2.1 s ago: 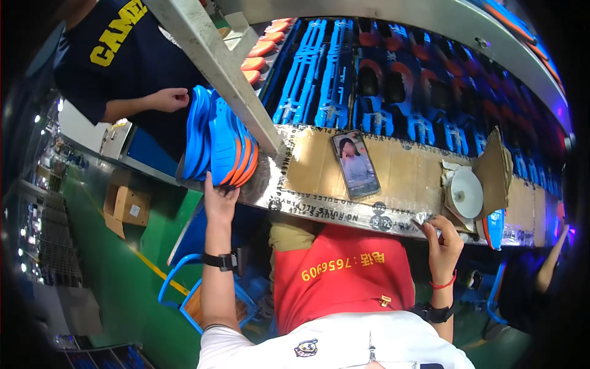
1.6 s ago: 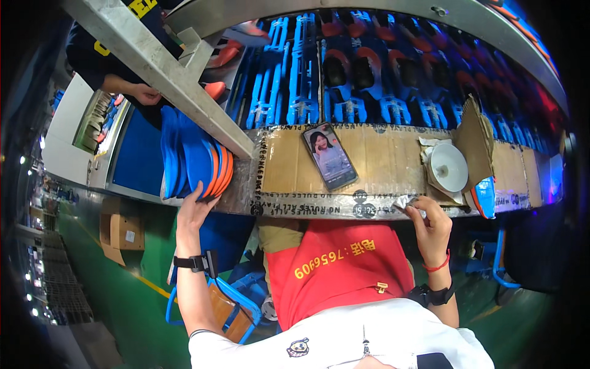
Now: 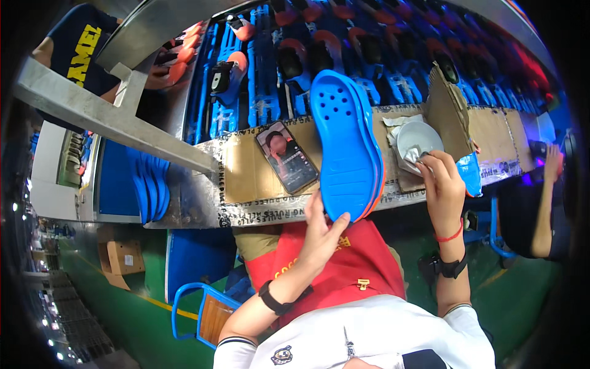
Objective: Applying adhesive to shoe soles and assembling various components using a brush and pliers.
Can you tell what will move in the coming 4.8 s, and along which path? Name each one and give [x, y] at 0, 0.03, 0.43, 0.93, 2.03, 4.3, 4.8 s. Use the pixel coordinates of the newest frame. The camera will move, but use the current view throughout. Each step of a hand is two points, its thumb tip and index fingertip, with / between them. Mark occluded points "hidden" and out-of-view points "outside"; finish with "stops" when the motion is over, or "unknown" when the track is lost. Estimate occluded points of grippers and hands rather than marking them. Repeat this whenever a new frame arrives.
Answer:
white cloth swab in metal clip: [414, 157] [413, 155] [412, 150] [414, 148] [367, 202] [424, 184] [404, 183]
blue and orange shoe sole: [343, 148] [344, 148] [351, 144] [316, 130] [340, 111] outside hidden
left hand: [347, 211]/[329, 186] [344, 212]/[327, 187] [320, 208]/[313, 185] [336, 207]/[323, 172] [346, 198]/[329, 171] outside [137, 209]/[129, 219]
right hand: [424, 168]/[428, 162] [423, 165]/[427, 159] [417, 155]/[420, 151] [420, 153]/[424, 149] [382, 210]/[388, 202] [437, 194]/[442, 191] [419, 194]/[423, 189]

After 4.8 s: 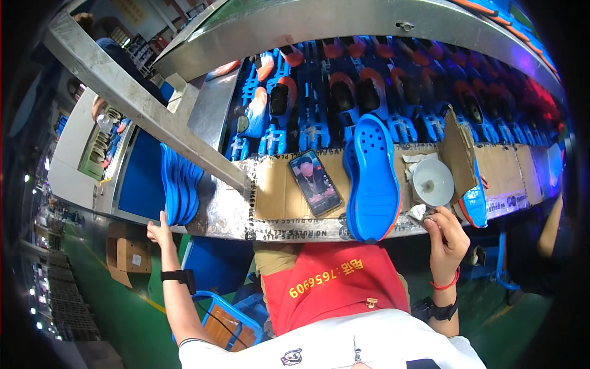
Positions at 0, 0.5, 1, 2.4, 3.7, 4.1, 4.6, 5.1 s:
white cloth swab in metal clip: [419, 212] [418, 211] [417, 210] [424, 185] [389, 222] [394, 219] [399, 218] [400, 218]
blue and orange shoe sole: [171, 184] [183, 179] [196, 234] [257, 168] [369, 142] [375, 144] stops
blue and orange shoe sole: [181, 187] [193, 181] [208, 228] [264, 177] stops
blue and orange shoe sole: [189, 190] [200, 185] [219, 225] [278, 191] hidden hidden hidden hidden
blue and orange shoe sole: [195, 193] [206, 189] [228, 221] [285, 199] hidden hidden hidden hidden
left hand: [165, 207]/[153, 215] [181, 194]/[187, 199] [203, 260]/[212, 252] [221, 205]/[224, 193] [367, 219]/[354, 201] [369, 220]/[356, 198] stops

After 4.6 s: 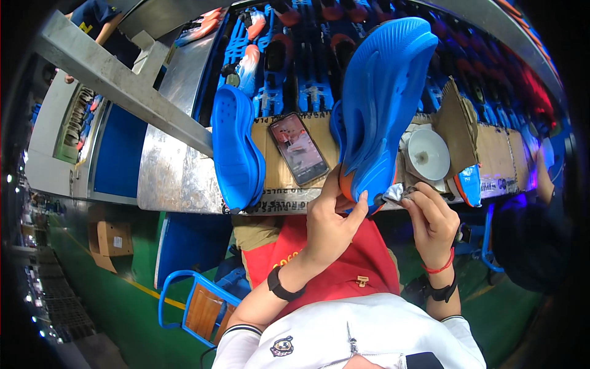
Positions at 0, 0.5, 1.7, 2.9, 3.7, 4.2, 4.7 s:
white cloth swab in metal clip: [395, 193] [396, 193] [425, 187] [424, 190] [420, 181] [427, 164] [418, 154]
blue and orange shoe sole: [339, 125] [339, 125] [339, 125] [339, 125] [339, 125] [365, 144] [342, 141]
blue and orange shoe sole: [383, 111] [380, 111] outside hidden hidden hidden hidden
left hand: [365, 194]/[348, 164] [364, 194]/[346, 164] [354, 57]/[314, 25] outside [356, 225]/[359, 209] [346, 204]/[337, 184] [342, 210]/[335, 171]
right hand: [409, 201]/[414, 195] [410, 202]/[416, 196] [434, 196]/[441, 194] [439, 199]/[445, 196] [430, 190]/[437, 186] [433, 173]/[438, 169] [422, 159]/[426, 157]

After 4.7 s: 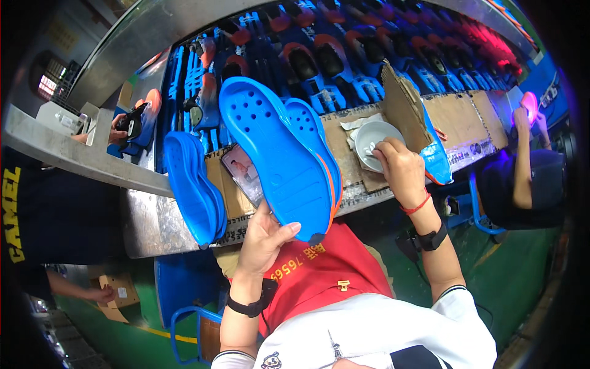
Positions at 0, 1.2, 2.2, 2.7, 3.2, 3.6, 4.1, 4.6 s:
white cloth swab in metal clip: [371, 149] [333, 210] [341, 196] [378, 181] [371, 186] [349, 193] [351, 194] [322, 213]
blue and orange shoe sole: [281, 161] [249, 134] [239, 121] outside hidden hidden hidden hidden
blue and orange shoe sole: [193, 189] [193, 189] [193, 189] [193, 189] [193, 189] [193, 189] [206, 173] [267, 129]
left hand: [297, 226]/[286, 189] [312, 206]/[282, 177] [314, 202]/[286, 172] [187, 13]/[197, 7] [191, 155]/[170, 135] [182, 211]/[177, 213] [232, 227]/[210, 194] [293, 217]/[273, 195]
right hand: [376, 152]/[380, 150] [351, 213]/[354, 206] [359, 202]/[362, 196] [392, 188]/[396, 185] [386, 193]/[390, 189] [365, 199]/[368, 195] [366, 199]/[369, 194] [339, 220]/[341, 214]

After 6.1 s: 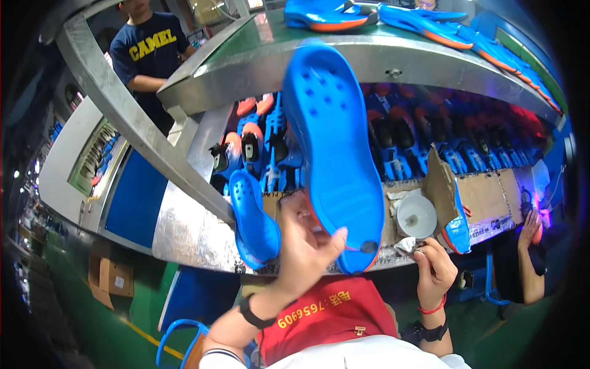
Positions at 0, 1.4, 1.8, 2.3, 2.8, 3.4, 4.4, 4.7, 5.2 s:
white cloth swab in metal clip: [406, 245] [411, 217] [409, 211] [413, 211] [384, 247] [379, 246] [388, 238] [409, 239] [409, 241]
blue and orange shoe sole: [254, 219] [250, 212] [270, 204] [341, 189] [343, 171] [349, 172] [360, 172] [318, 125] hidden
left hand: [343, 227]/[311, 194] [232, 226]/[225, 225] [275, 249]/[265, 221] [349, 248]/[341, 222] [354, 243]/[343, 225] [355, 245]/[345, 230] [357, 240]/[343, 223] [335, 202]/[300, 168] [321, 123]/[328, 113]
right hand: [417, 253]/[422, 250] [417, 221]/[421, 218] [413, 215]/[417, 212] [417, 216]/[420, 212] [394, 253]/[399, 248] [390, 252]/[395, 246] [401, 245]/[406, 241] [421, 245]/[425, 244] [420, 248]/[424, 245]

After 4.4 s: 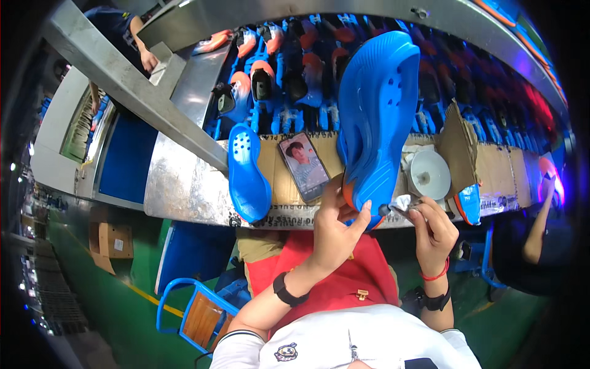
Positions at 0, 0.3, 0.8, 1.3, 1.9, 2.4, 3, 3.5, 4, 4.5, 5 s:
white cloth swab in metal clip: [401, 203] [423, 206] [421, 208] [411, 207] [414, 210] [386, 222] [378, 222] [389, 219] [391, 215] [428, 212] [421, 193]
blue and orange shoe sole: [365, 175] [365, 175] [365, 175] [365, 175] [377, 165] [358, 132] [366, 133] [377, 136] [377, 130] outside hidden
blue and orange shoe sole: [376, 125] [337, 61] hidden hidden hidden hidden hidden hidden hidden hidden hidden
left hand: [370, 203]/[354, 182] [354, 158]/[311, 112] [339, 59]/[346, 50] [348, 206]/[337, 188] [360, 203]/[361, 185] [360, 211]/[354, 191] [362, 214]/[357, 197] [364, 217]/[354, 189] [366, 212]/[355, 189] unknown
right hand: [414, 212]/[420, 209] [435, 215]/[439, 214] [432, 218]/[437, 215] [421, 216]/[426, 213] [424, 218]/[429, 215] [397, 231]/[405, 227] [389, 232]/[396, 226] [398, 230]/[407, 224] [400, 226]/[407, 222] [439, 224]/[444, 222] [429, 203]/[434, 201]

